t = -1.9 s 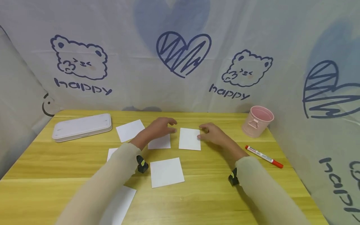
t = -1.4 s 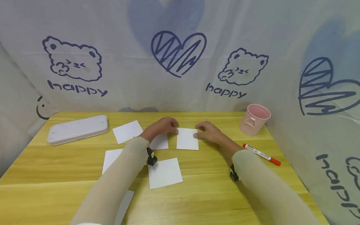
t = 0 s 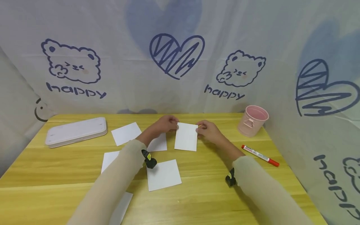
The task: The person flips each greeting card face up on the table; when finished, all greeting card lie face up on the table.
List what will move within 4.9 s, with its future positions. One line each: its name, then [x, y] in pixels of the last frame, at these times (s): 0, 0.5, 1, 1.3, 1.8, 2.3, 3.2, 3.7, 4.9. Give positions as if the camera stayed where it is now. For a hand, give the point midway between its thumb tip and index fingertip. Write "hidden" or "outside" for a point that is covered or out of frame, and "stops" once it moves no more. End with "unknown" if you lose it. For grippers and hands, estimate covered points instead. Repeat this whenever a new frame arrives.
white birthday card with red block characters: [186, 137] [173, 145] [168, 156] [171, 151] [176, 143] [176, 162] [178, 142] [197, 141] [206, 136]
left hand: [178, 125] [165, 128] [162, 135] [165, 135] [165, 136] [168, 143] [165, 134] [182, 132] [193, 127]
right hand: [194, 127] [184, 133] [180, 143] [185, 138] [188, 132] [174, 143] [188, 126] [204, 129] [211, 128]

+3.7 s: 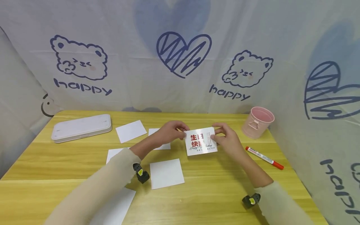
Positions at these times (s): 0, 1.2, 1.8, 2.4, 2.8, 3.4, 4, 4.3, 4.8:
white birthday card with red block characters: [201, 141] [210, 136] stops
dark floral greeting card with white back: [167, 173] [167, 173] [167, 173] [166, 173] [166, 172] [168, 172] [169, 168] [171, 157] [171, 160]
left hand: [186, 132] [196, 127] [167, 144] [153, 163] [153, 159] [153, 161] [153, 156] [155, 145] [159, 141]
right hand: [209, 129] [215, 128] [189, 146] [176, 160] [176, 160] [177, 159] [178, 155] [181, 146] [185, 151]

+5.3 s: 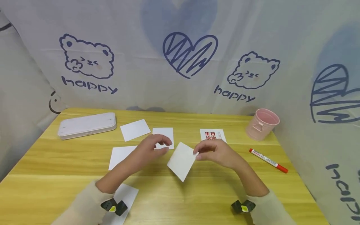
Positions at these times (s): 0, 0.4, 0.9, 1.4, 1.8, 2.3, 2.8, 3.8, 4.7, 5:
dark floral greeting card with white back: [182, 161] [182, 158] [182, 152] [182, 148] [189, 155] [216, 162] [221, 160] [216, 161] stops
left hand: [170, 146] [183, 159] [172, 145] [168, 141] [177, 140] [200, 149] [203, 149] [168, 127] [155, 128] [155, 129]
right hand: [193, 153] [186, 154] [192, 141] [195, 139] [202, 143] [222, 149] [223, 148] [199, 134] [170, 129] [170, 129]

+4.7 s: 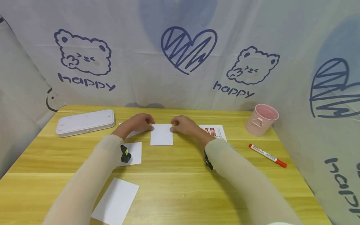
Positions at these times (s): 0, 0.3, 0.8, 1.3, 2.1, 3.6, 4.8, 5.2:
white greeting card with red calligraphy: [161, 134] [161, 135] [162, 134] [165, 135] [170, 161] [182, 146] [189, 149] [188, 138]
left hand: [154, 125] [154, 126] [154, 124] [157, 122] [167, 137] [171, 136] stops
right hand: [170, 126] [170, 126] [170, 126] [173, 121] [185, 149] [195, 136] [195, 134] [200, 130]

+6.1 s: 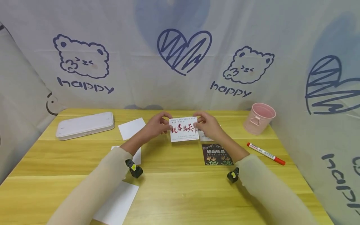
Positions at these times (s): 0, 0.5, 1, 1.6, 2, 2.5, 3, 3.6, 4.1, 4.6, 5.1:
white greeting card with red calligraphy: [132, 157] [132, 157] [132, 157] [132, 157] [132, 157] [132, 157] [118, 155] [119, 154] [122, 149] [140, 150] [166, 152]
left hand: [172, 121] [172, 126] [172, 127] [170, 125] [144, 123] [121, 135] [116, 145] [117, 146] [120, 140] [137, 139] [157, 140]
right hand: [191, 120] [190, 125] [189, 125] [188, 124] [174, 124] [146, 135] [138, 144] [139, 144] [143, 138] [164, 136] [183, 140]

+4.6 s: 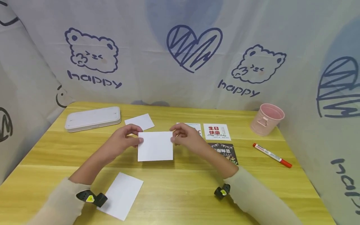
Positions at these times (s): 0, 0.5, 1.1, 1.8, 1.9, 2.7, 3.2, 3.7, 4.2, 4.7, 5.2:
white greeting card with red calligraphy: [155, 146] [181, 149] [180, 144] [185, 133] [186, 132] [187, 156] [189, 144] [189, 130] [189, 150] stops
left hand: [144, 135] [163, 137] [173, 141] [181, 141] [180, 140] [176, 139] [173, 137] [168, 136] [174, 142] [178, 142] [179, 142]
right hand: [170, 133] [190, 137] [189, 136] [180, 141] [180, 141] [182, 141] [194, 130] [204, 128] [195, 137] [198, 142] [198, 143]

